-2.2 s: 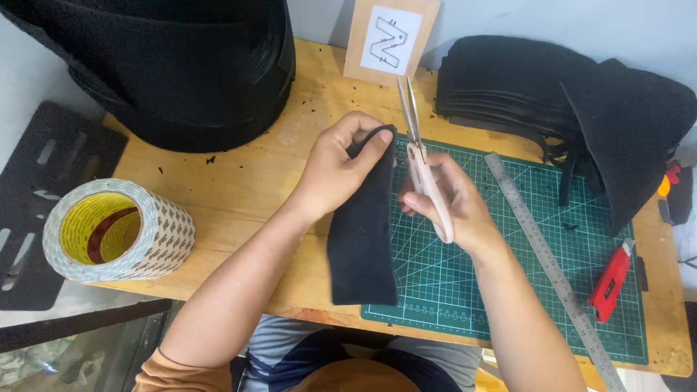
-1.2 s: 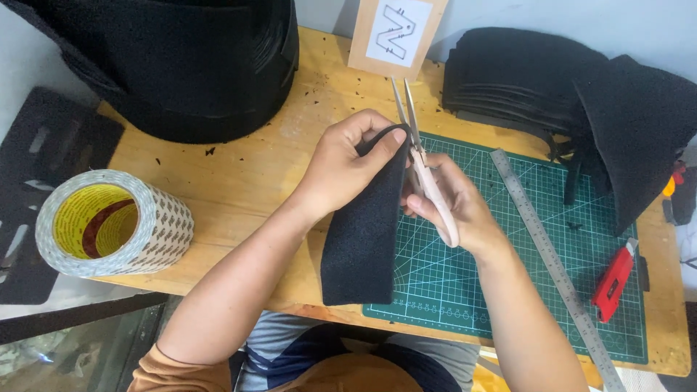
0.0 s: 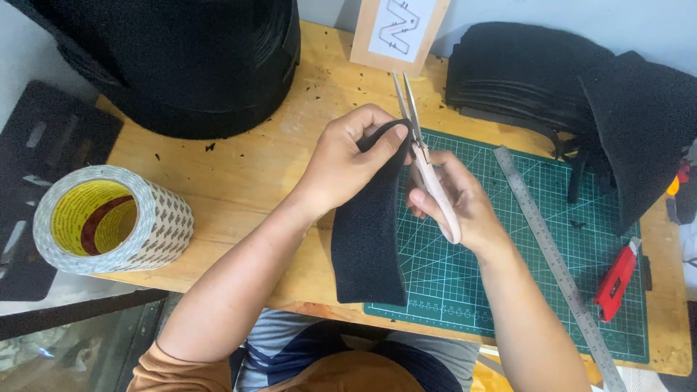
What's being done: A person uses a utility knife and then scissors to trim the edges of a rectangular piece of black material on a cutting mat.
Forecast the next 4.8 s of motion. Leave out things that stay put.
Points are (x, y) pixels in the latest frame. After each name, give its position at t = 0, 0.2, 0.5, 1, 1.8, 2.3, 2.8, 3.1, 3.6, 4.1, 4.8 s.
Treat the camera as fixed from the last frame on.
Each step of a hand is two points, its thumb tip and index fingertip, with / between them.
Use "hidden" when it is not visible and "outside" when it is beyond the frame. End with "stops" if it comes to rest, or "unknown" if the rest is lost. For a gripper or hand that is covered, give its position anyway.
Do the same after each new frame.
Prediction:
rectangular piece of black material: (368, 223) (366, 223) (366, 223) (364, 223) (363, 223) (361, 223) (359, 225) (353, 221) (330, 218) (324, 220) (322, 221)
scissors with pale pink handles: (423, 160) (422, 158) (423, 161) (422, 159) (424, 160) (423, 160) (424, 156) (450, 148) (438, 172) (436, 177) (434, 178)
left hand: (403, 129)/(408, 136) (403, 127)/(408, 134) (405, 130)/(408, 137) (404, 129)/(410, 136) (404, 130)/(408, 136) (404, 130)/(408, 136) (402, 129)/(406, 133) (399, 132)/(404, 137) (406, 148)/(415, 151) (409, 156)/(415, 160) (408, 160)/(415, 161)
right hand: (411, 195)/(410, 170) (412, 194)/(410, 171) (411, 195)/(406, 170) (410, 192)/(407, 169) (414, 191)/(408, 168) (414, 192)/(408, 169) (414, 188)/(409, 169) (441, 182)/(425, 156) (433, 206)/(425, 184) (431, 212)/(423, 187) (431, 212)/(425, 186)

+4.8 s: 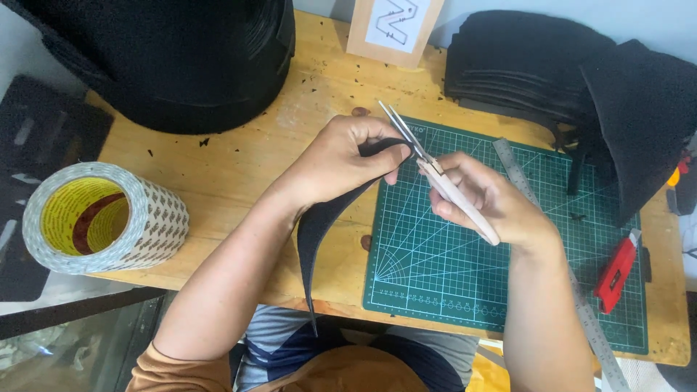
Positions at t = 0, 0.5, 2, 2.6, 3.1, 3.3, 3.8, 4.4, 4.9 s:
rectangular piece of black material: (320, 217) (319, 217) (349, 238) (387, 209) (361, 206) (358, 201) (355, 195) (360, 201) (357, 204)
scissors with pale pink handles: (433, 172) (433, 173) (456, 131) (496, 115) (471, 119) (456, 127) (448, 130) (444, 149) (434, 162)
left hand: (407, 154)/(414, 155) (406, 155)/(413, 158) (409, 162)/(417, 158) (389, 127)/(389, 116) (394, 127)/(396, 111) (381, 127)/(389, 117) (392, 121)/(396, 113) (402, 130)/(415, 129) (403, 133)/(415, 131)
right hand: (431, 206)/(424, 180) (432, 207)/(426, 181) (423, 169)/(437, 134) (449, 148)/(477, 124) (435, 157)/(461, 125) (425, 163)/(451, 129) (420, 169)/(434, 137) (429, 189)/(426, 158) (425, 206)/(418, 169)

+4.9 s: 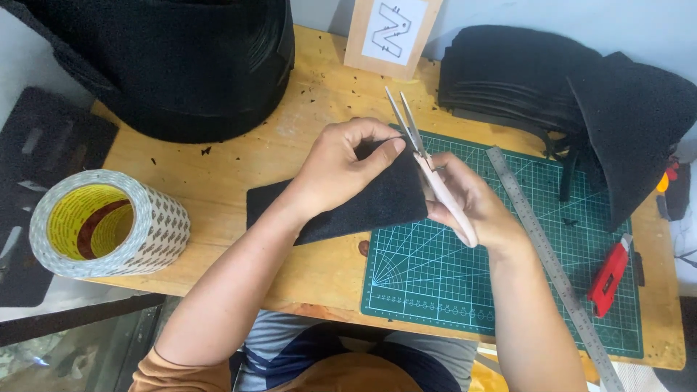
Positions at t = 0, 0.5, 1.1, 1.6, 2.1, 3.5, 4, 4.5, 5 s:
left hand: (397, 140)/(409, 139) (399, 143)/(411, 143) (400, 144)/(410, 146) (399, 143)/(408, 144) (399, 143)/(408, 144) (398, 141)/(407, 142) (401, 145)/(408, 146) (404, 158)/(418, 143) (397, 158)/(414, 142)
right hand: (420, 210)/(413, 175) (419, 209)/(413, 173) (420, 210)/(415, 175) (419, 210)/(413, 174) (418, 209)/(412, 172) (426, 195)/(419, 176) (416, 210)/(411, 181) (420, 203)/(434, 152) (423, 198)/(440, 150)

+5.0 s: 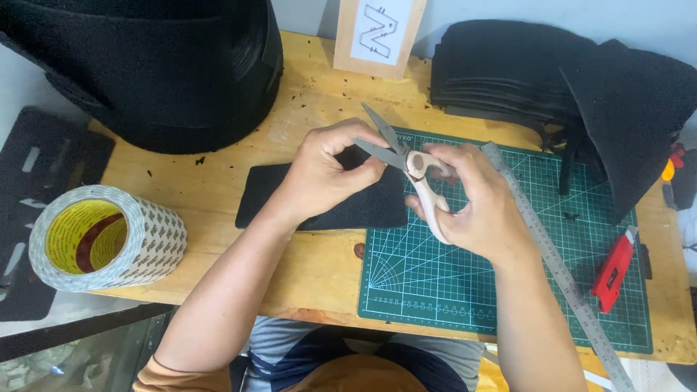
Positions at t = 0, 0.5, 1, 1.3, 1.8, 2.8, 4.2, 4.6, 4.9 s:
rectangular piece of black material: (342, 209) (340, 207) (339, 209) (338, 209) (338, 217) (313, 160) (300, 168) stops
scissors with pale pink handles: (415, 170) (413, 169) (411, 168) (410, 165) (441, 141) (437, 133) (405, 162) (401, 165) (399, 165)
left hand: (383, 161)/(398, 144) (381, 157)/(394, 145) (386, 155)/(396, 150) (384, 152)/(394, 147) (391, 164)/(402, 137) (394, 160)/(392, 158) (375, 136)/(382, 139) stops
right hand: (414, 199)/(427, 151) (409, 196)/(421, 153) (405, 199)/(416, 156) (404, 199)/(413, 165) (407, 183)/(425, 150) (401, 176)/(419, 149) (395, 200)/(389, 174) (395, 204)/(389, 181) (392, 203)/(389, 180)

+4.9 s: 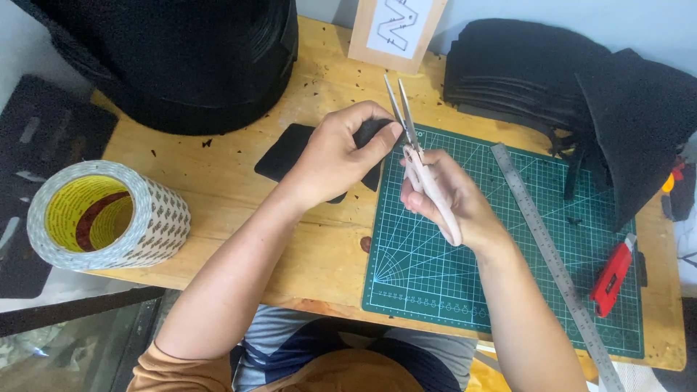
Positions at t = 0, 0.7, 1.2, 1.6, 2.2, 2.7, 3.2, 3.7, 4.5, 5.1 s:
rectangular piece of black material: (316, 156) (313, 156) (312, 156) (312, 155) (312, 155) (311, 155) (330, 149) (364, 140) (380, 186) (455, 110)
scissors with pale pink handles: (415, 159) (414, 160) (414, 159) (414, 159) (416, 161) (413, 159) (440, 141) (459, 165) stops
left hand: (396, 129)/(404, 133) (394, 128)/(401, 132) (394, 128)/(400, 134) (395, 130)/(401, 135) (393, 128)/(400, 132) (392, 127)/(397, 132) (389, 113)/(398, 108) (373, 90)/(371, 72) (431, 152)/(435, 135) (375, 115)/(366, 90)
right hand: (405, 196)/(403, 174) (401, 193)/(403, 169) (403, 195)/(405, 171) (404, 194)/(404, 171) (408, 197)/(404, 176) (406, 199)/(407, 178) (417, 168)/(446, 145) (454, 199)/(483, 149) (430, 186)/(424, 175) (544, 123)/(542, 116)

